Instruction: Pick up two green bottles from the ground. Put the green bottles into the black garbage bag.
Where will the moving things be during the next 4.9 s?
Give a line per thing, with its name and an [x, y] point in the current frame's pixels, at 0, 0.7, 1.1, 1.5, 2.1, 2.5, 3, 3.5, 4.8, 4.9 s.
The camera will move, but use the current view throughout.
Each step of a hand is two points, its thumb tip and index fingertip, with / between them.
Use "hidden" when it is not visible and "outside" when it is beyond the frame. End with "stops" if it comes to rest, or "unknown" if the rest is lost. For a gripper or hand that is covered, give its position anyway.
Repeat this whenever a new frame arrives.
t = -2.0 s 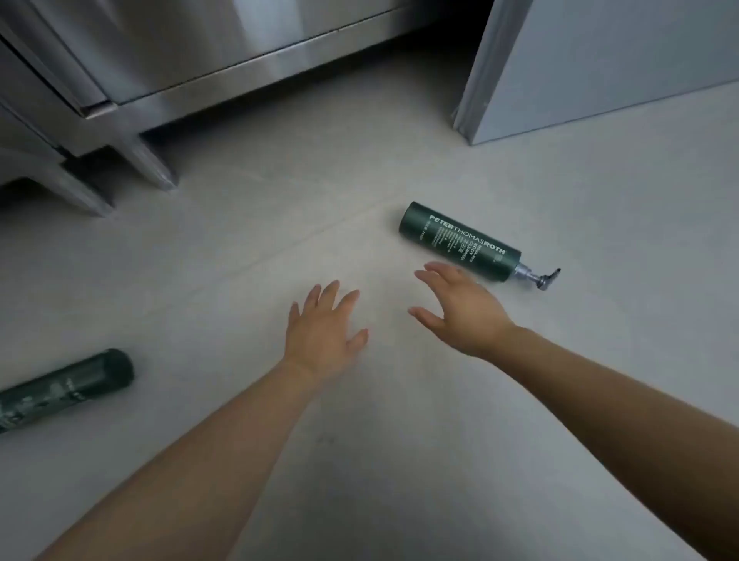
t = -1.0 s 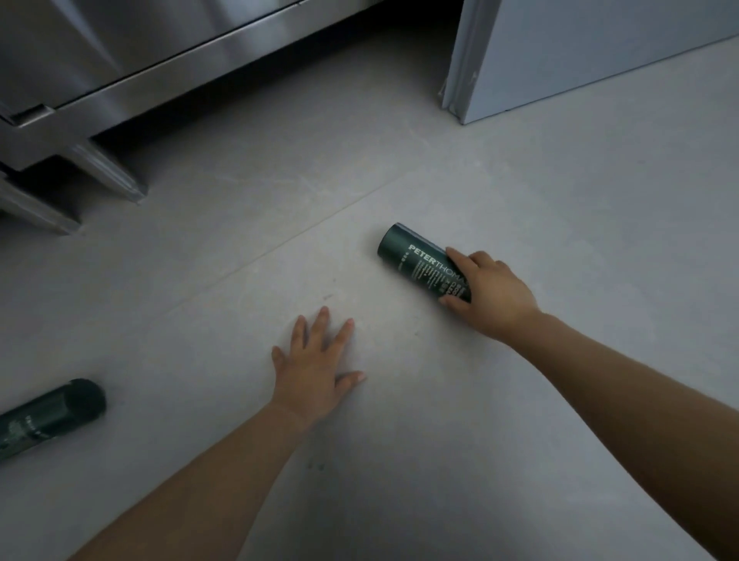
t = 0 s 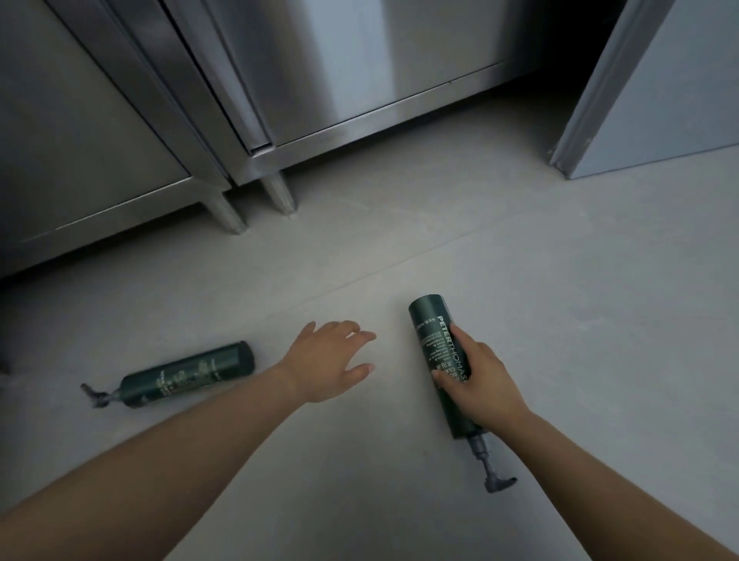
green pump bottle: [448, 370] [362, 371] [389, 370] [421, 380] [445, 403] hidden hidden hidden hidden hidden
green pump bottle: [185, 375] [202, 373] [224, 376] [276, 393] [275, 397] hidden hidden hidden hidden hidden
left hand: [370, 363]/[373, 331] [227, 380]/[227, 340] [259, 367]/[255, 332] [317, 392]/[313, 348] [295, 368]/[286, 307] unknown
right hand: [434, 369]/[451, 320] [359, 374]/[363, 329] [388, 381]/[399, 335] [407, 382]/[425, 335] [420, 398]/[452, 327] unknown

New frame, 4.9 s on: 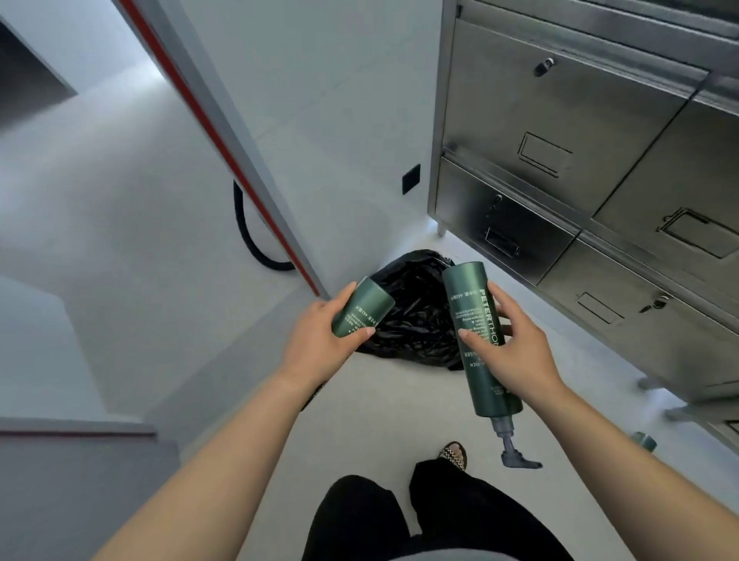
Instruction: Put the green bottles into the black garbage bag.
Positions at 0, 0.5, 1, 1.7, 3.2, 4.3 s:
green pump bottle: [482, 341] [469, 312] [466, 315] [459, 327] [435, 331] [434, 321]
green pump bottle: [346, 332] [348, 288] [390, 292] [420, 310] [412, 308] [412, 308]
left hand: [371, 325]/[353, 276] [370, 262]/[361, 229] [405, 284]/[401, 260] [428, 315]/[430, 296] [398, 334]/[398, 325] [431, 317]/[434, 305]
right hand: [461, 332]/[486, 279] [442, 283]/[473, 247] [451, 296]/[470, 272] [448, 320]/[463, 306] [421, 324]/[435, 308] [452, 323]/[459, 304]

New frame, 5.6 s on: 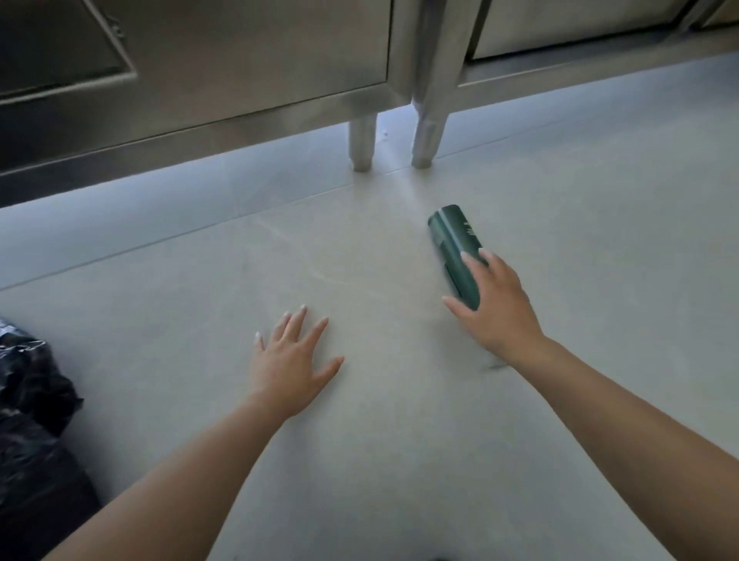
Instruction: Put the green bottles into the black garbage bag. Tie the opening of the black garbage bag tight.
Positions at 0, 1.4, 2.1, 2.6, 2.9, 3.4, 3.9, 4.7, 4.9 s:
green pump bottle: [464, 264] [52, 331] outside outside stops
black garbage bag: [35, 445] [35, 445] [35, 445] [35, 445] [35, 445] outside outside outside outside
left hand: [341, 354]/[324, 313] outside outside outside outside outside outside outside unknown
right hand: [445, 292]/[468, 249] [72, 366]/[58, 278] outside outside outside outside outside outside unknown

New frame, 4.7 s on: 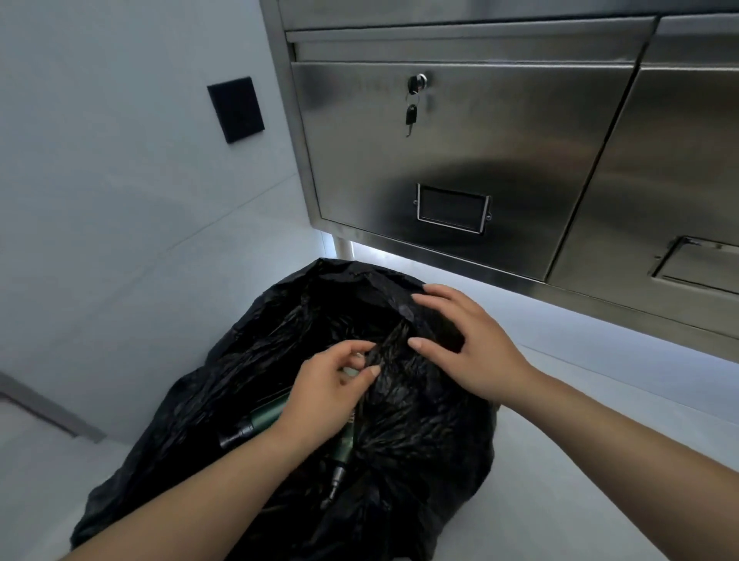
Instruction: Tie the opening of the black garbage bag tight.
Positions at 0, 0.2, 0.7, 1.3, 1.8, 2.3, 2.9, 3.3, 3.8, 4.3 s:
black garbage bag: [323, 416] [308, 418] [298, 418] [300, 417] [302, 414] [312, 418] [309, 412] [353, 299] [378, 346] [390, 335]
left hand: [379, 368]/[382, 348] [328, 363]/[330, 354] [286, 360]/[287, 357] [276, 377]/[273, 370] [263, 386]/[261, 383] [200, 420]/[198, 395] [186, 415]/[201, 379] [272, 205]/[282, 169] [362, 265]/[362, 254] [388, 213]/[375, 214]
right hand: [410, 340]/[409, 295] [339, 375]/[335, 328] [255, 409]/[284, 348] [280, 395]/[282, 398] [266, 404]/[261, 381] [267, 387]/[262, 382] [301, 360]/[289, 355] [461, 104]/[453, 93] [452, 261]/[448, 252] [462, 233]/[455, 221]

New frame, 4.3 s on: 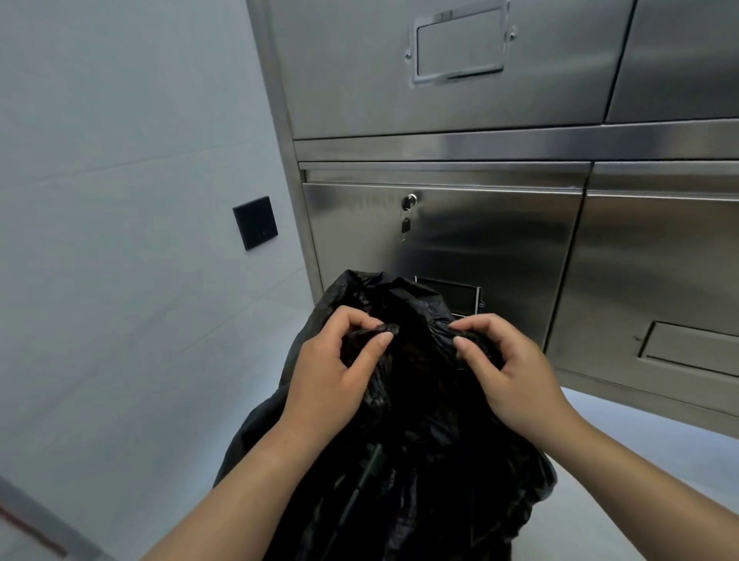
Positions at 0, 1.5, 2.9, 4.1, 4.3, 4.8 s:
black garbage bag: [398, 434] [406, 460] [383, 457] [379, 459] [378, 467] [373, 478]
left hand: [392, 331]/[381, 333] [427, 390]/[432, 344] [411, 374]/[421, 343] [383, 359]/[395, 336] [401, 370]/[415, 345] [415, 395]/[415, 368]
right hand: [454, 339]/[448, 332] [479, 347]/[477, 349] [433, 373]/[432, 369] [433, 373]/[432, 358] [416, 389]/[415, 371] [421, 374]/[420, 379]

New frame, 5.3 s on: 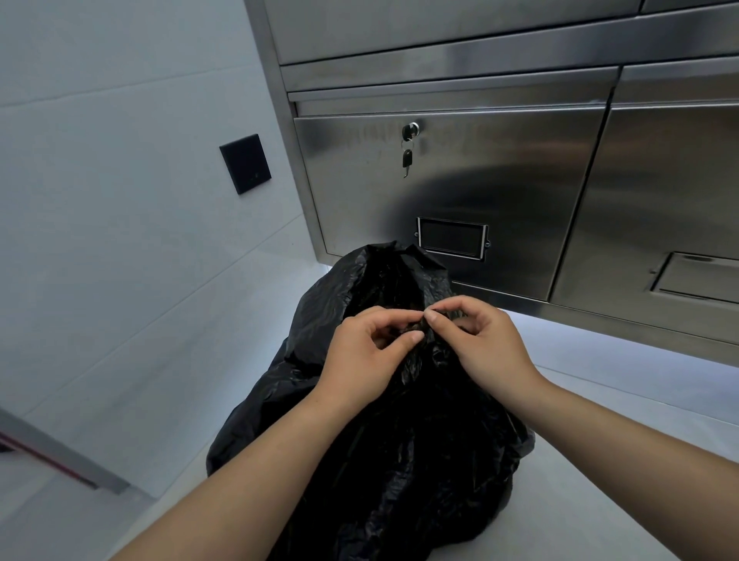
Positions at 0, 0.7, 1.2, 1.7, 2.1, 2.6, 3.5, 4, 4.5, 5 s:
black garbage bag: [379, 411] [378, 408] [378, 391] [381, 404] [378, 406] [374, 407] [373, 394] [375, 393] [380, 395] [373, 394]
left hand: [423, 331]/[429, 310] [397, 305]/[403, 285] [380, 302]/[383, 286] [418, 332]/[416, 315] [419, 318]/[417, 297] [418, 323]/[424, 305] [418, 317]/[424, 296] [402, 306]/[412, 302] [404, 301]/[415, 300] [419, 324]/[425, 311]
right hand: [426, 310]/[424, 313] [417, 328]/[418, 324] [434, 321]/[415, 278] [423, 350]/[406, 309] [424, 323]/[424, 317] [424, 306]/[421, 320] [431, 300]/[426, 292] [427, 308]/[421, 298] [415, 319]/[413, 294] [422, 312]/[423, 320]

